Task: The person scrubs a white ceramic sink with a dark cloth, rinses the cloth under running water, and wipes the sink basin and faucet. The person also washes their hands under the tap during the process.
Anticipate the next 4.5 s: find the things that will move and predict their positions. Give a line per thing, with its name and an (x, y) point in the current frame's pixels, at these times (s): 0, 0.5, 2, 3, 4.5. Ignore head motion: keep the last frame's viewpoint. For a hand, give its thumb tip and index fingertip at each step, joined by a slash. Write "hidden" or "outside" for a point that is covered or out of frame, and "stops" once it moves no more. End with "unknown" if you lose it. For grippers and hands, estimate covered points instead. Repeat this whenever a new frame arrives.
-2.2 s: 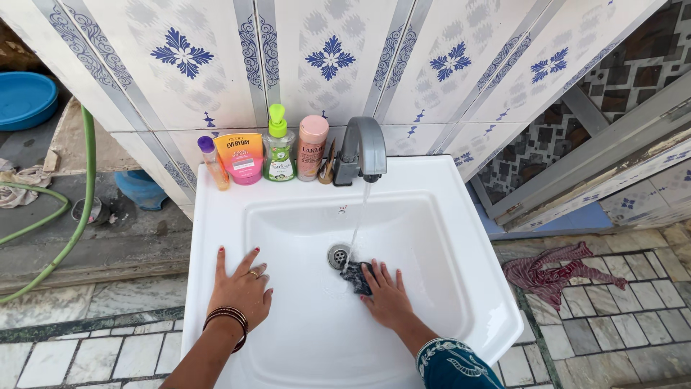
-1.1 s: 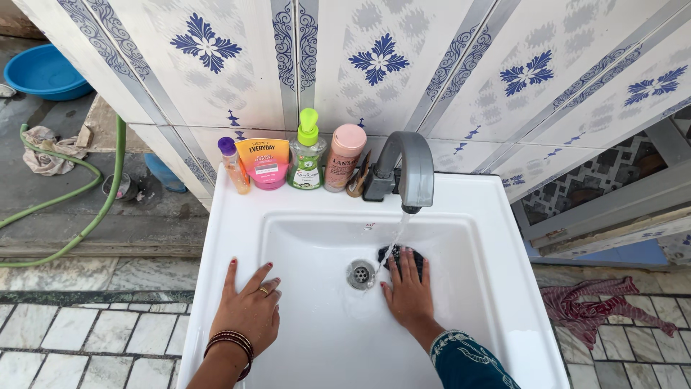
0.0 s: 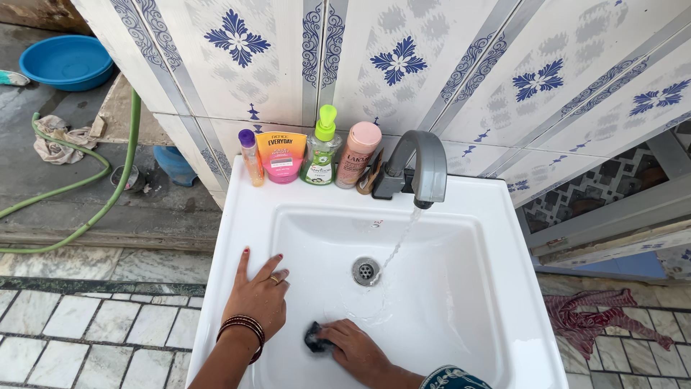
dark cleaning cloth: (317, 337) (364, 287) (414, 252) (318, 298) (370, 256)
left hand: (280, 300)/(281, 290) (281, 299)/(282, 292) (294, 280)/(272, 242) (285, 274)/(269, 242) (282, 278)/(272, 243)
right hand: (336, 351)/(319, 333) (356, 303)/(360, 280) (408, 271)/(405, 249) (293, 342)/(307, 305) (335, 286)/(357, 264)

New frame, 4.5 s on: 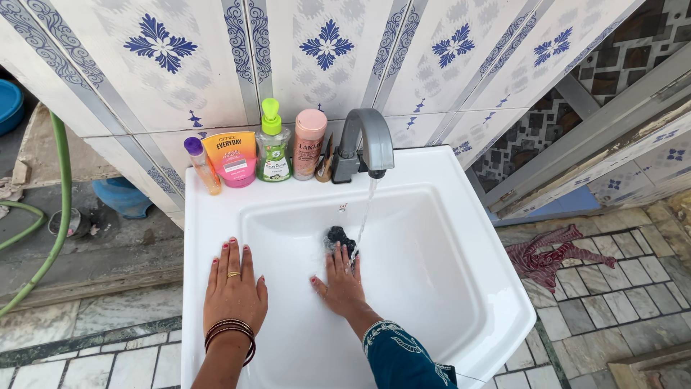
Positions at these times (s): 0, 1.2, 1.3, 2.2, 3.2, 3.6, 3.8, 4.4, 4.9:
dark cleaning cloth: (341, 242) (345, 251) (343, 246) (337, 250) (386, 226) (322, 305) (276, 363) (417, 248) (357, 273)
right hand: (314, 278)/(331, 252) (355, 261)/(354, 255) (353, 261)/(349, 249) (355, 272)/(343, 259) (389, 254)/(392, 232) (308, 356)/(326, 355) (280, 365)/(285, 347) (404, 278)/(407, 243) (342, 229)/(336, 236)

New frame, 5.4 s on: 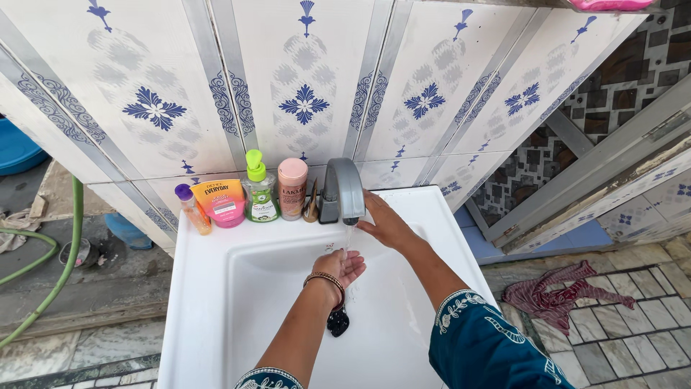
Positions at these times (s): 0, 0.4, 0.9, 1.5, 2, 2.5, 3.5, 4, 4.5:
dark cleaning cloth: (338, 321) (338, 321) (316, 304) (284, 278) (367, 264) (340, 267) (399, 304) (399, 243) (397, 247)
left hand: (341, 249)/(355, 255) (348, 249)/(355, 254) (252, 306)/(252, 296) (260, 301)/(255, 287) (259, 298)/(252, 289) (255, 298)/(248, 291) stops
right hand: (356, 218)/(356, 189) (356, 189)/(357, 189) (303, 345)/(303, 314) (273, 311)/(277, 283) (361, 301)/(360, 272) (337, 299)/(332, 272) (410, 309)/(401, 297) (410, 251)/(414, 228) (408, 257)/(417, 232)

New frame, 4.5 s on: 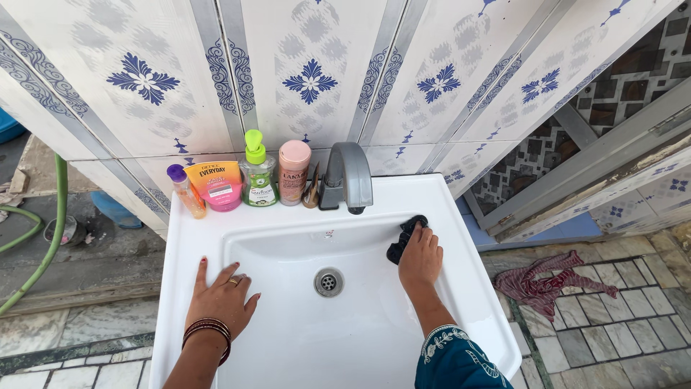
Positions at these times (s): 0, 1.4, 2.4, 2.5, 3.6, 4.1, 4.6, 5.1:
dark cleaning cloth: (405, 239) (432, 212) (407, 193) (395, 190) (367, 196) (433, 186) (449, 224) (458, 316)
right hand: (413, 248)/(423, 223) (414, 242)/(442, 195) (386, 203)/(410, 181) (379, 207)/(400, 184) (348, 220)/(351, 197) (410, 195)/(427, 178) (418, 250)/(443, 223) (466, 302)/(460, 291)

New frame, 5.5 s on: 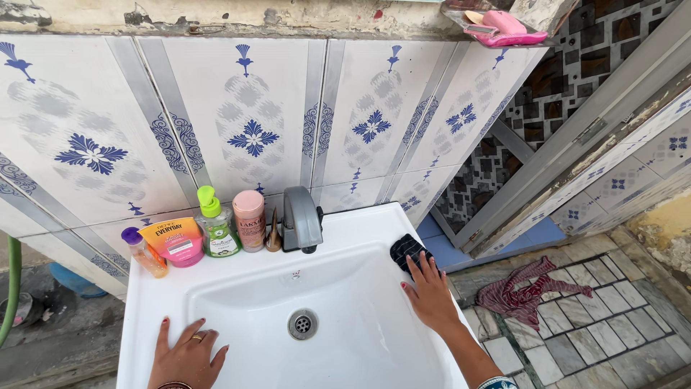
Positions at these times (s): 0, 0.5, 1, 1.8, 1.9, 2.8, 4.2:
dark cleaning cloth: (409, 254) (338, 224) (401, 220) hidden hidden hidden hidden
dark faucet handle: (320, 215) (320, 215) (320, 215) (320, 215) (320, 215) (328, 233) (324, 234)
left hand: (223, 348)/(211, 336) (225, 351)/(212, 340) (221, 352)/(210, 342) (219, 355)/(210, 344) (218, 358)/(211, 347) (260, 297)/(268, 288) (295, 274)/(327, 266)
right hand: (408, 279)/(415, 254) (324, 245)/(333, 222) (390, 241)/(400, 219) (366, 361)/(357, 350) (340, 361)/(328, 346) (320, 254)/(327, 229) (354, 275)/(343, 268)

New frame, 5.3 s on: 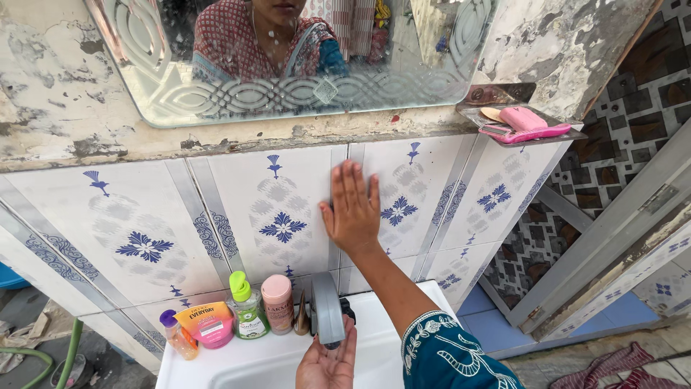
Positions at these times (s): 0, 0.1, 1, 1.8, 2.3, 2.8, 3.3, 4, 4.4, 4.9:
left hand: (316, 338)/(334, 323) (313, 342)/(332, 327) (310, 332)/(335, 328) (297, 246)/(323, 228) (304, 346)/(334, 335) (312, 347)/(335, 341) (387, 298)/(398, 290) (292, 370)/(325, 353) (299, 363)/(329, 351) (353, 367)/(373, 363)
right hand: (323, 202)/(338, 171) (328, 262)/(300, 248) (367, 335)/(352, 325) (355, 219)/(340, 209) (360, 344)/(349, 341) (364, 351)/(350, 344) (428, 315)/(413, 292) (355, 365)/(333, 356) (351, 357)/(336, 351) (399, 360)/(383, 344)

